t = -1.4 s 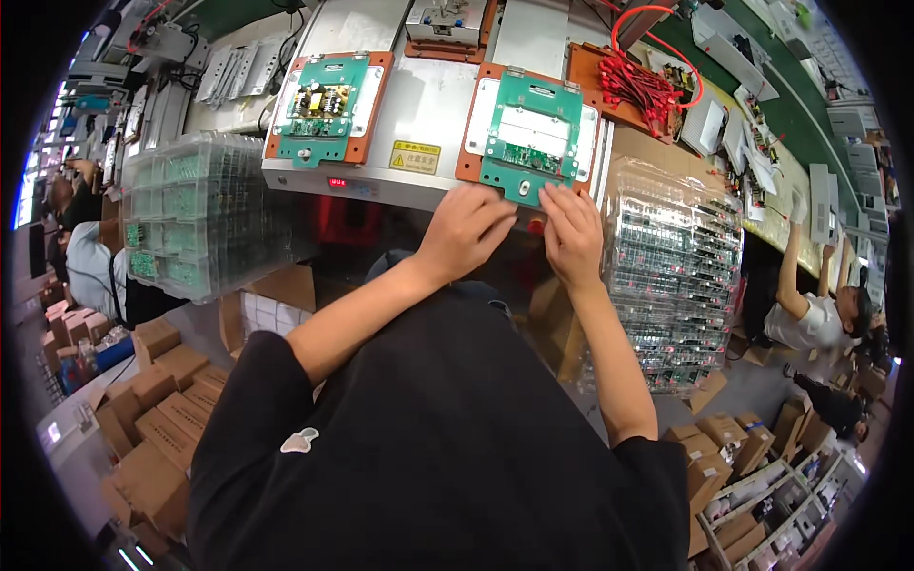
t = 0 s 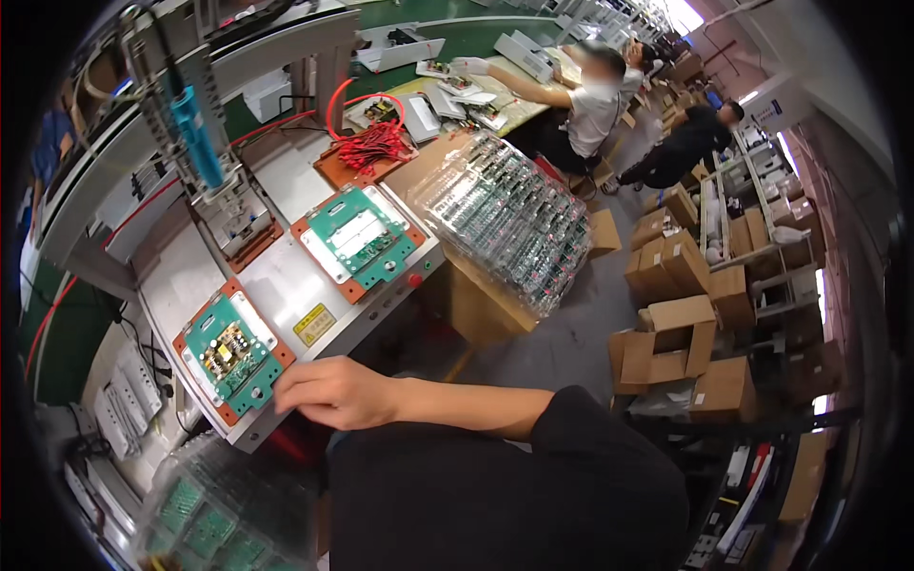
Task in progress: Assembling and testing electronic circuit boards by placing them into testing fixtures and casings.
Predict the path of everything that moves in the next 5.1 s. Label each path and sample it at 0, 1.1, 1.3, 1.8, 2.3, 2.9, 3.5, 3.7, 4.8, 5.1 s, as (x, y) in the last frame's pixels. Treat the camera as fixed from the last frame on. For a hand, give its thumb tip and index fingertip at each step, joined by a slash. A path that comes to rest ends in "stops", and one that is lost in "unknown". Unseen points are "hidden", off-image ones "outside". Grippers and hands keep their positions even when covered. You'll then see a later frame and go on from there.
yellow power supply board: hidden (347, 282) (315, 243) (309, 259) (302, 249) (280, 174) stops
white casing with circuit boards: (226, 351) (226, 351) (226, 351) (226, 351) (226, 351) (226, 351) (226, 351) (226, 351) (214, 323) (208, 330)
left hand: outside/(144, 570) (334, 258)/(340, 255) (301, 253)/(285, 240) (310, 279)/(303, 268) (301, 268)/(294, 257) (315, 337)/(290, 324) (242, 370)/(222, 366) (241, 408)/(230, 400) (220, 409)/(215, 402) (228, 361)/(216, 347)
right hand: (304, 415)/(288, 412) (367, 259)/(337, 247) (336, 239)/(324, 220) (328, 259)/(316, 240) (319, 248)/(307, 231) (393, 214)/(386, 210) (364, 251)/(355, 249) (330, 311)/(318, 306) (194, 285)/(196, 285) (195, 275)/(192, 273)

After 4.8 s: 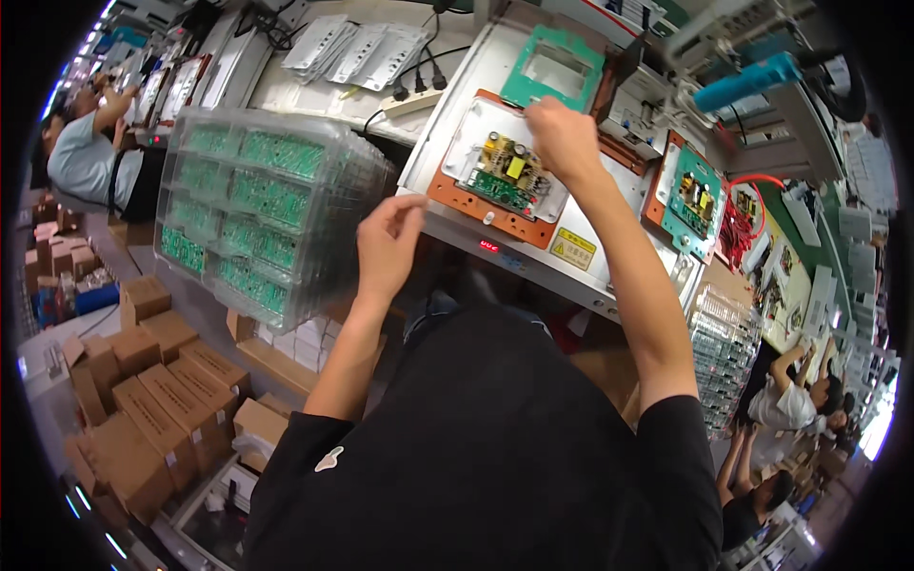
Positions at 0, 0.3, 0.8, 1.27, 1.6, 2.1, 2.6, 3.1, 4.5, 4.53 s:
white casing with circuit boards: (508, 166) (518, 194) (606, 242) (575, 255) (562, 254) (630, 233) (654, 246) (674, 274) (684, 330) (676, 324)
red connector wire: hidden hidden hidden hidden (692, 224) (739, 280) (681, 289) (693, 291) (671, 284) (668, 282)
left hand: (418, 210)/(422, 200) (490, 226)/(492, 191) (562, 252)/(559, 212) (517, 262)/(517, 228) (506, 268)/(498, 226) (581, 245)/(574, 201) (593, 261)/(588, 206) (599, 293)/(599, 237) (599, 315)/(635, 281) (592, 313)/(624, 278)
right hand: (537, 122)/(537, 124) (569, 145)/(567, 137) (700, 281)/(703, 267) (708, 251)/(709, 249) (691, 226)/(695, 230) (764, 293)/(762, 270) (682, 299)/(678, 275) (699, 299)/(680, 301) (676, 291)/(665, 292) (673, 287)/(662, 289)

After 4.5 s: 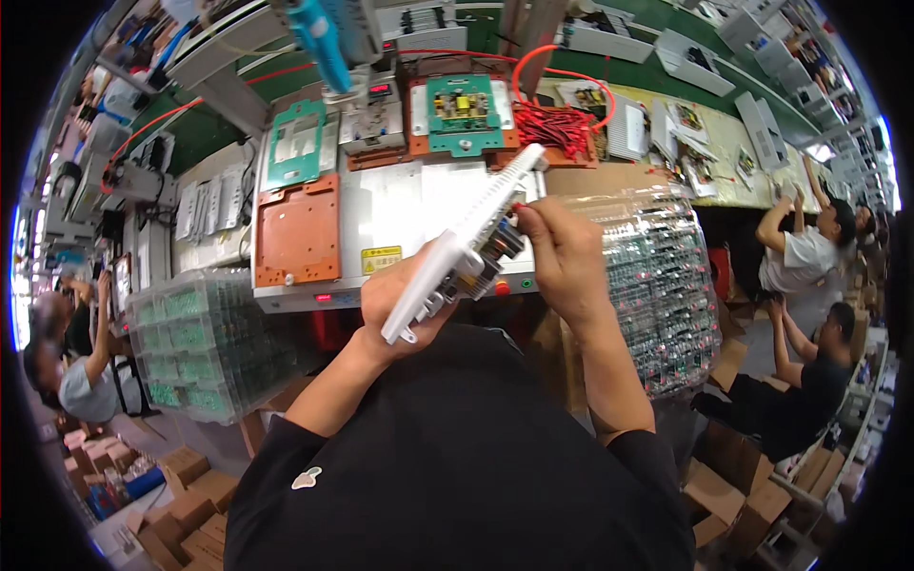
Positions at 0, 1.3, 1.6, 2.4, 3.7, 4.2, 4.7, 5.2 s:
white plastic casing: hidden hidden hidden (182, 202) (249, 279) (244, 291) (218, 298) (218, 298)
left hand: (455, 286)/(448, 237) (342, 301)/(349, 275) (186, 276)/(187, 264) (188, 240)/(186, 216) (263, 305)/(264, 291) (294, 326)/(293, 311) (295, 276)/(292, 264) (321, 282)/(319, 272)
right hand: (521, 211)/(521, 220) (687, 144)/(681, 141) (685, 164)/(679, 153) (710, 383)/(717, 363) (668, 217)/(667, 210) (697, 199)/(694, 189) (342, 258)/(340, 252) (362, 271)/(348, 257)

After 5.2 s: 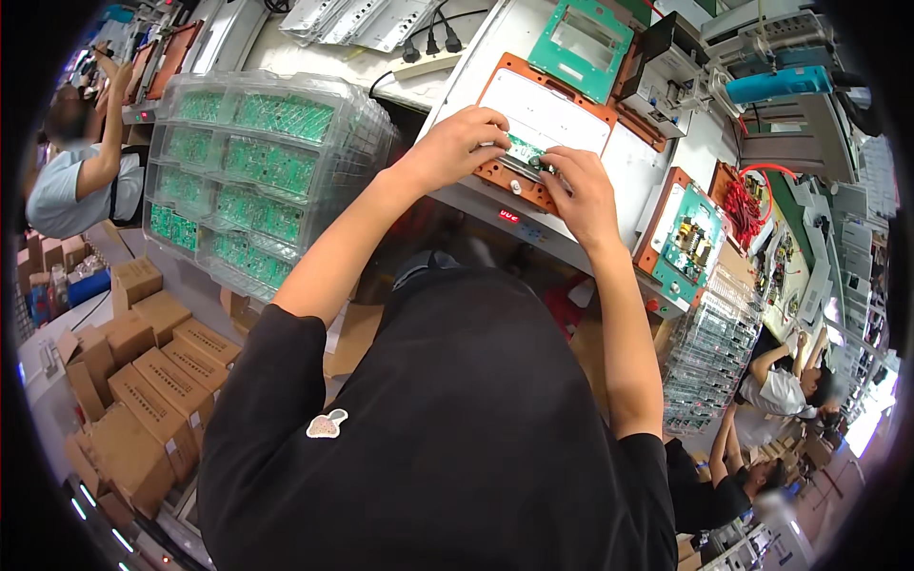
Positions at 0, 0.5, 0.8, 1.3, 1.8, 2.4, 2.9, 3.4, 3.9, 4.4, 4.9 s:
green hinged fixture lid: (583, 46) (583, 43) (578, 40) (533, 129) (519, 123) (543, 138) stops
yellow power supply board: (693, 241) (693, 241) (693, 241) (693, 241) (693, 241) (693, 241) (693, 241) (512, 184) (542, 137) (541, 136) (640, 121)
left hand: (498, 155)/(505, 146) (526, 198)/(516, 178) (518, 186)/(513, 172) (487, 176)/(493, 164) (483, 171)/(478, 157) (238, 144)/(220, 141) (195, 191)/(185, 179) (478, 169)/(498, 155) (507, 143)/(510, 125) (508, 137)/(509, 126) (461, 187)/(439, 128)
right hand: (546, 176)/(546, 157) (606, 19)/(615, 4) (637, 51)/(640, 25) (544, 204)/(526, 176) (539, 209)/(523, 175) (609, 179)/(596, 168) (587, 183)/(571, 179) (537, 214)/(550, 174) (546, 156)/(555, 132) (545, 152)/(556, 128) (612, 213)/(613, 196)

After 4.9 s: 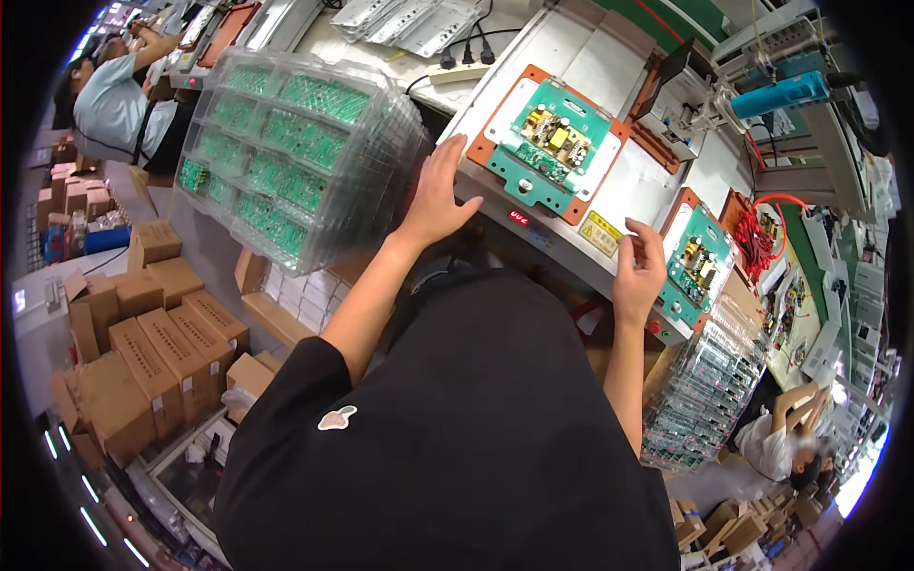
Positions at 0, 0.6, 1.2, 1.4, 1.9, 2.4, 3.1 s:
green hinged fixture lid: (695, 266) (695, 266) (663, 260) (645, 250) (715, 182) (683, 165) (683, 165)
left hand: (482, 198)/(466, 138) (428, 183)/(422, 150) (524, 209)/(541, 200) (530, 220)/(546, 215) (545, 222)/(560, 220) (581, 254)/(602, 238) (581, 226)/(594, 224)
right hand: (625, 236)/(627, 220) (614, 259)/(615, 245) (612, 288)/(624, 298) (596, 287)/(610, 297) (730, 173)/(743, 169) (614, 266)/(619, 254) (594, 266)/(603, 252)

